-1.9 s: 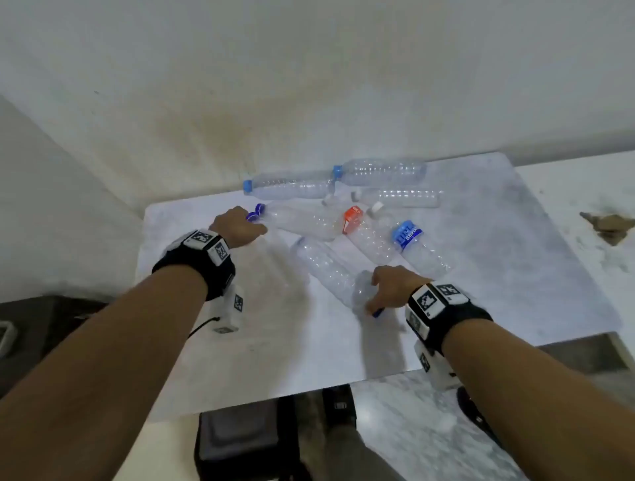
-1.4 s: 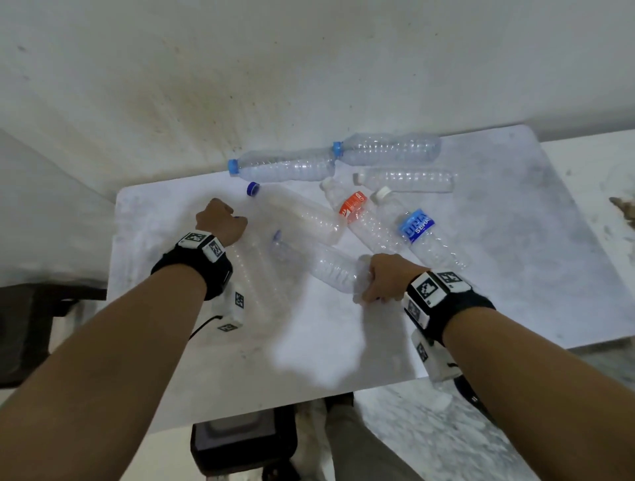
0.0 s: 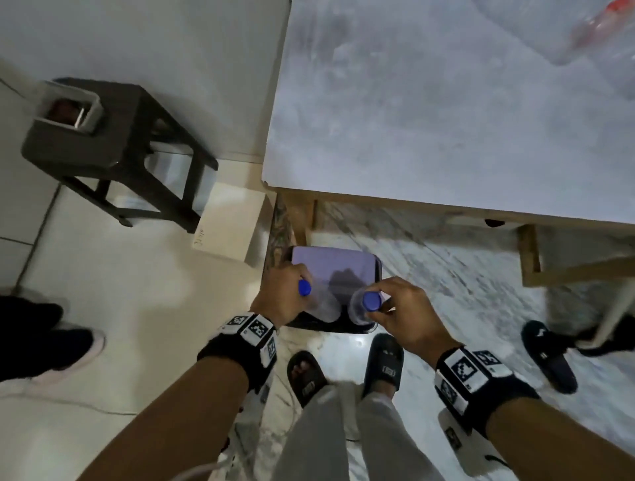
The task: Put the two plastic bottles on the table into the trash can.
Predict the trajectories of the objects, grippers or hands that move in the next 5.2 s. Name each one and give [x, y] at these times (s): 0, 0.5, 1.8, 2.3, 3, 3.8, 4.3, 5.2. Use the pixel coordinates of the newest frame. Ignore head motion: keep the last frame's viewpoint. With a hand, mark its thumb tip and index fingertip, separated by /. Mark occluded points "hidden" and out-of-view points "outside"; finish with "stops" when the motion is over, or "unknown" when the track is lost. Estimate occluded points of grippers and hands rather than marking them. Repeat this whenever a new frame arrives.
clear bottle with dark blue cap: [531, 24] [531, 24] [531, 24] [531, 24] [520, 33] [449, 104] [319, 291] hidden
clear bottle with red label: [613, 40] [613, 40] [613, 40] [613, 40] outside [563, 149] [384, 297] [316, 302]
left hand: [310, 303]/[311, 292] [300, 319]/[301, 316] outside outside outside outside [327, 287]/[326, 276] [297, 313]/[297, 305]
right hand: [370, 317]/[366, 295] [358, 317]/[350, 303] outside outside outside [596, 49]/[618, 28] [389, 299]/[394, 270] [317, 313]/[318, 293]

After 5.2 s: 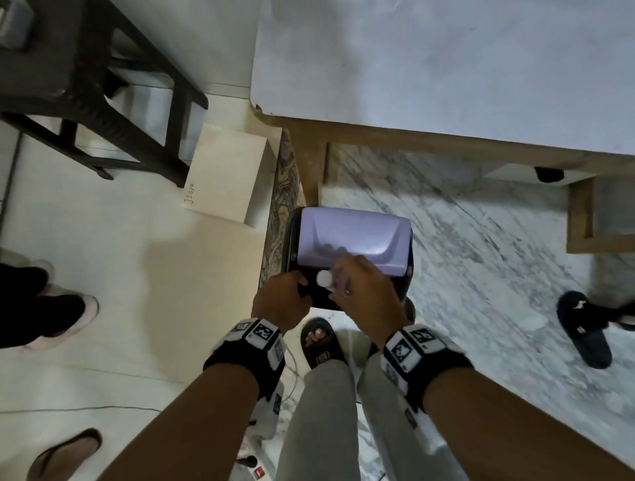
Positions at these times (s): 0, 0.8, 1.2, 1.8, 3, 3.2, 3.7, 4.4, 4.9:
clear bottle with light blue cap: outside outside outside outside outside hidden hidden [352, 283] [333, 283]
clear bottle with blue label: outside outside outside outside outside hidden hidden [404, 286] [391, 286]
left hand: [308, 296]/[308, 283] [379, 262]/[362, 235] unknown
right hand: [335, 297]/[336, 272] [484, 282]/[483, 251] unknown

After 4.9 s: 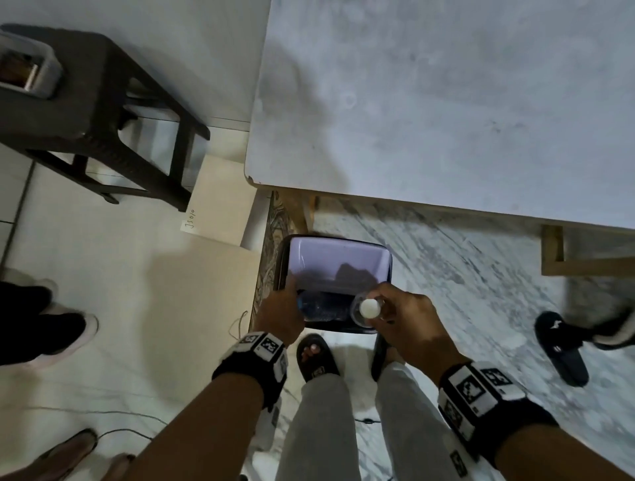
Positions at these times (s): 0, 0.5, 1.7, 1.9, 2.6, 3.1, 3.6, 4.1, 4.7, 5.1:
clear bottle with light blue cap: [317, 305] hidden hidden [331, 310] [337, 310] [334, 305] hidden hidden hidden hidden
clear bottle with blue label: [366, 309] [356, 310] [329, 308] [354, 312] [357, 312] [357, 304] [357, 304] [357, 304] hidden hidden
left hand: [299, 307]/[296, 275] [305, 322]/[300, 313] [326, 317]/[313, 309] [335, 320]/[332, 310] [332, 322]/[328, 324] [333, 325]/[335, 314] [329, 321]/[327, 312] [463, 126]/[428, 91] unknown
right hand: [371, 319]/[368, 303] [358, 323]/[356, 306] [350, 334]/[352, 316] [355, 326]/[353, 322] [355, 320]/[359, 316] [349, 323]/[348, 320] [367, 331]/[365, 319] outside unknown

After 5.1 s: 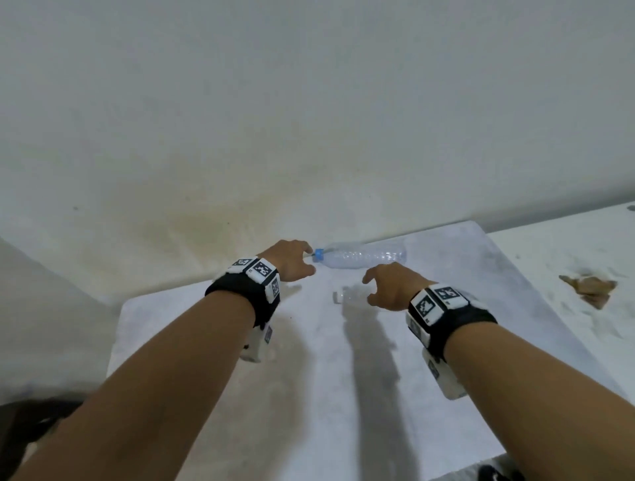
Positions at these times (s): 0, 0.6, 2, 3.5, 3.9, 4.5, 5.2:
clear bottle with light blue cap: [360, 256] [374, 254] outside outside hidden hidden hidden
slim clear bottle with white cap: [365, 296] [388, 306] outside outside outside outside outside
left hand: [312, 268]/[310, 250] [331, 275]/[327, 266] [133, 457]/[120, 441] outside outside outside outside
right hand: [368, 298]/[363, 280] [350, 311]/[347, 290] outside/[213, 431] outside outside outside outside

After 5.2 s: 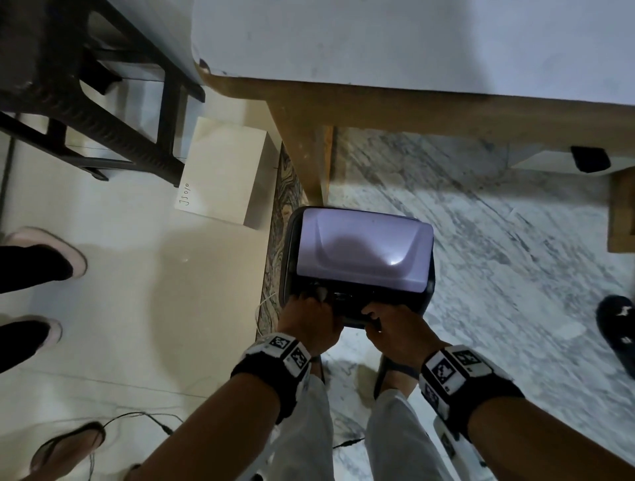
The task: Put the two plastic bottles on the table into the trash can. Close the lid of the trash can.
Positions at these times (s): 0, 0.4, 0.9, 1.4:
purple trash can lid: [364, 250] [364, 250] [357, 271] [359, 271]
left hand: [341, 311]/[329, 300] [341, 315]/[330, 314] [303, 292]/[311, 261] [308, 281]/[317, 258]
right hand: [369, 325]/[361, 308] [380, 314]/[371, 301] [402, 292]/[398, 261] [403, 289]/[394, 261]

